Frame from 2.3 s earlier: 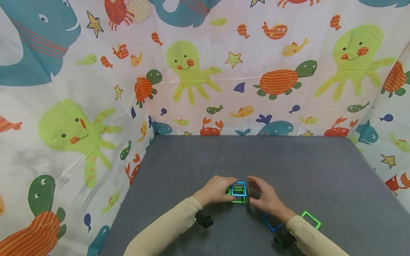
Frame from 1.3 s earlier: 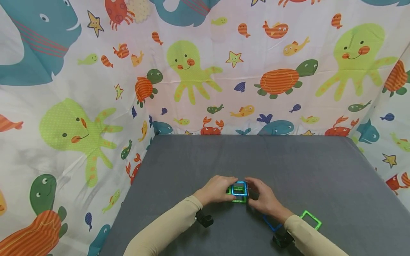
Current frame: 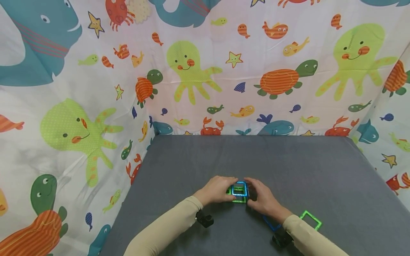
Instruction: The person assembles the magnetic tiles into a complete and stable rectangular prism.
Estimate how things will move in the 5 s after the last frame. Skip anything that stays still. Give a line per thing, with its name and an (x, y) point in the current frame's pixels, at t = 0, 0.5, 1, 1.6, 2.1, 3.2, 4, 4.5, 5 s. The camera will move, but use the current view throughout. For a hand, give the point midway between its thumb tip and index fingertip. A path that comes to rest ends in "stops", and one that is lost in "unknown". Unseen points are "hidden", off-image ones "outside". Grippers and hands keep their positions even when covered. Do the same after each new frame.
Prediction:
left hand: (239, 187) (238, 187) (238, 188) (238, 188) (238, 188) (239, 185) (234, 170) (231, 171) (229, 176)
right hand: (247, 188) (248, 189) (247, 190) (247, 190) (247, 189) (253, 186) (255, 195) (258, 190) (258, 179)

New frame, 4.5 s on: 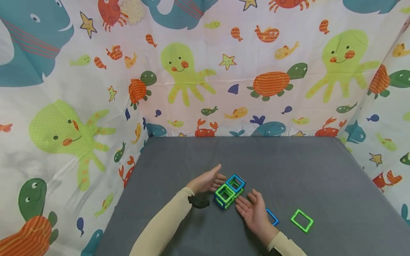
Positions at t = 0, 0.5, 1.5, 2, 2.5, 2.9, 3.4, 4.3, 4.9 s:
green square magnetic tile: (302, 220) (302, 220) (302, 220) (302, 220) (301, 219) (301, 220) (301, 220) (273, 196) (257, 192)
left hand: (225, 172) (223, 177) (226, 181) (226, 179) (230, 178) (232, 179) stops
right hand: (253, 190) (252, 179) (249, 178) (270, 184) (293, 210) (295, 218) (295, 217) (273, 189) (256, 187)

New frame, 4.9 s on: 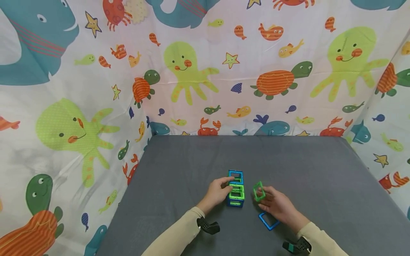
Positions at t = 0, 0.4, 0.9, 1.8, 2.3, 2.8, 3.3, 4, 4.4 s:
green square magnetic tile: (259, 191) (254, 189) (247, 193) stops
right hand: (259, 187) (255, 187) (247, 190) (243, 192) (244, 193) (244, 192) (251, 188) (279, 197) (271, 207)

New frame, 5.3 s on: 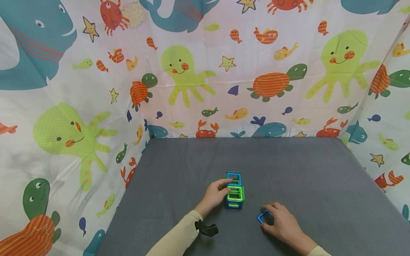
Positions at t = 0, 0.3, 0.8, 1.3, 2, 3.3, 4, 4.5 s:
blue square magnetic tile: (267, 219) (265, 219) (264, 210) (264, 204) (257, 185) (241, 180) stops
right hand: (262, 217) (261, 216) (265, 206) (266, 201) (256, 180) (243, 175) stops

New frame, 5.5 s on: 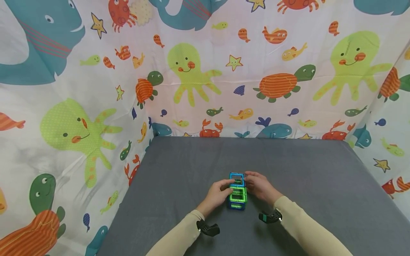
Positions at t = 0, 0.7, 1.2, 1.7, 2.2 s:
left hand: (235, 183) (223, 188) (224, 192) (220, 184) (227, 175)
right hand: (245, 175) (240, 163) (232, 166) (244, 168) (255, 179)

